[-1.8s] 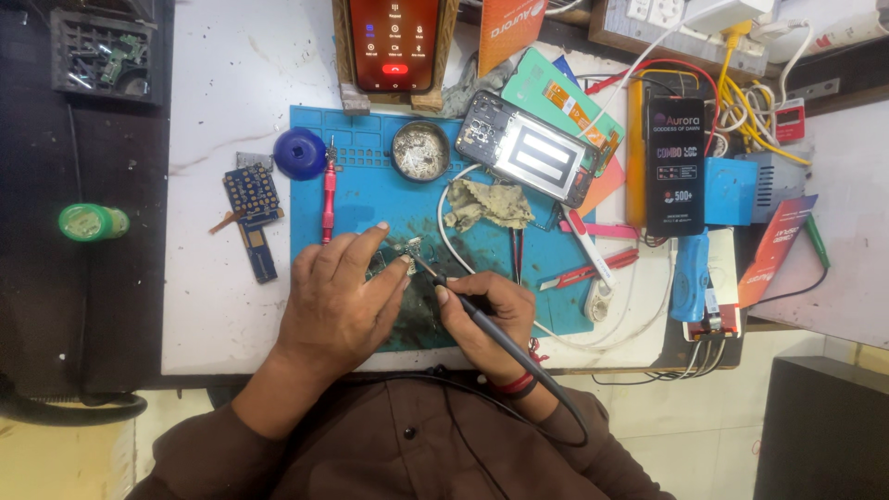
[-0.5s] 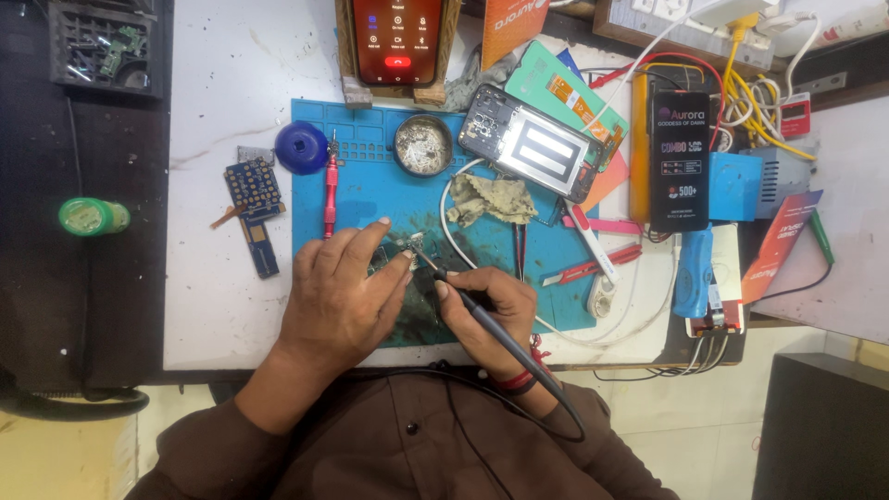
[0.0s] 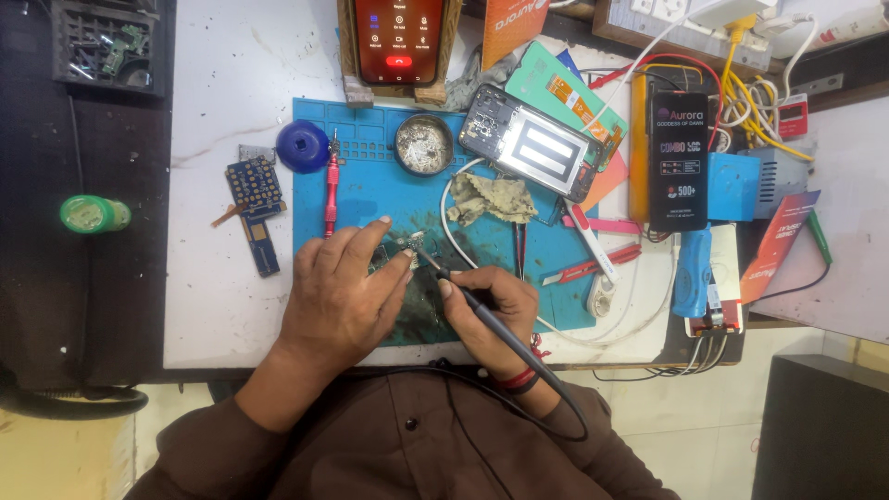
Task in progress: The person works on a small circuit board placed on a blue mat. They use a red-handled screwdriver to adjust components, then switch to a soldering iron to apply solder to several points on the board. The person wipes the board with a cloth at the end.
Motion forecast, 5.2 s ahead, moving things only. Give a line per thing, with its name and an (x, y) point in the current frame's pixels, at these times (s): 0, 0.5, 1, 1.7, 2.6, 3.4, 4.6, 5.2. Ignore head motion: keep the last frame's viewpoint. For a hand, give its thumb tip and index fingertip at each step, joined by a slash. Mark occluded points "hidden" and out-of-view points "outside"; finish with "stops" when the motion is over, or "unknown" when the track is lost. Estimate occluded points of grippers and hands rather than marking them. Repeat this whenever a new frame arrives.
grey soldering iron: (490, 319) (491, 320) (491, 320) (494, 319) (201, 239) (257, 242) (383, 282) (398, 284)
left hand: (407, 276)/(405, 254) (407, 276)/(404, 253) (406, 276)/(404, 254) (421, 303)/(416, 291) (158, 240)/(201, 239) (239, 236)/(272, 237) (370, 273)/(389, 268) (389, 276)/(407, 270)
right hand: (447, 284)/(453, 279) (447, 284)/(452, 281) (448, 285)/(453, 282) (455, 281)/(474, 267) (501, 348)/(482, 327) (440, 407)/(435, 384) outside (661, 405)/(667, 384)

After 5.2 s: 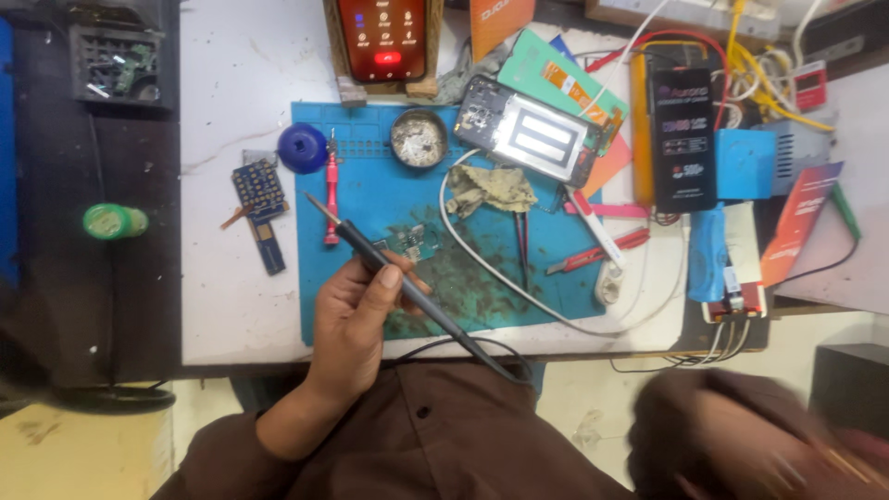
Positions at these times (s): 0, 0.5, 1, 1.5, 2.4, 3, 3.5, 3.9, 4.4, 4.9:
grey soldering iron: (400, 282) (462, 289) (496, 306) (493, 318) stops
small green circuit board: (403, 247) (403, 247) (392, 244) (390, 238) stops
left hand: (391, 274)/(409, 268) (443, 295)/(453, 282) (413, 278)/(400, 254) (409, 274)/(403, 255) stops
right hand: (674, 404)/(680, 382) (455, 319)/(462, 278) (470, 285)/(483, 271) (456, 289)/(465, 287) (451, 289)/(458, 284) stops

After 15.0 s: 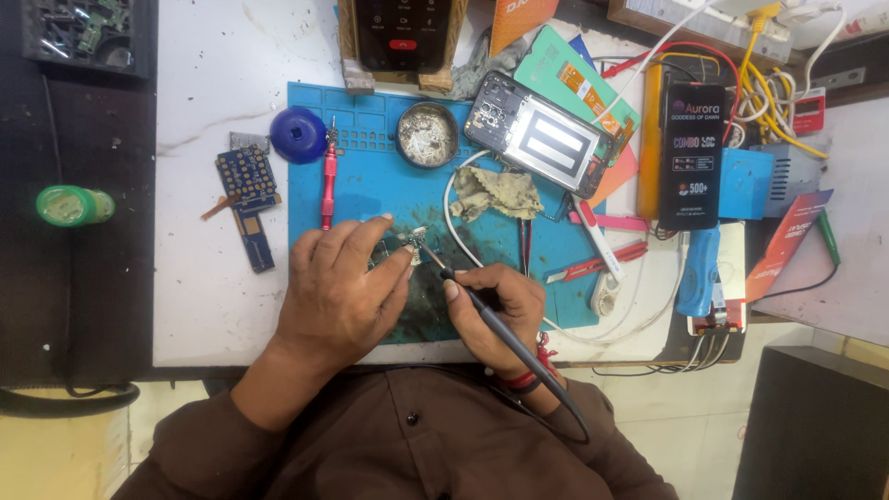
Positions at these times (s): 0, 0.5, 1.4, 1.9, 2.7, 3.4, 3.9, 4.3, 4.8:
grey soldering iron: (493, 319) (493, 319) (488, 320) (492, 321) (492, 320) (502, 315) (521, 319) (502, 332) (493, 332)
small green circuit board: (394, 244) (396, 244) (396, 247) (395, 244) (396, 245) (408, 248) (417, 247) (414, 234) (411, 232)
left hand: (408, 272)/(404, 249) (408, 272)/(404, 249) (410, 272)/(406, 250) (408, 271)/(404, 249) (408, 272)/(406, 249) (422, 279)/(402, 235) (405, 279)/(415, 241) (419, 291)/(407, 259) (422, 288)/(410, 262)
right hand: (450, 285)/(459, 281) (449, 284)/(458, 281) (448, 286)/(455, 280) (450, 285)/(457, 280) (451, 284)/(459, 280) (460, 278)/(475, 244) (495, 283)/(510, 241) (462, 293)/(475, 283) (452, 294)/(462, 287)

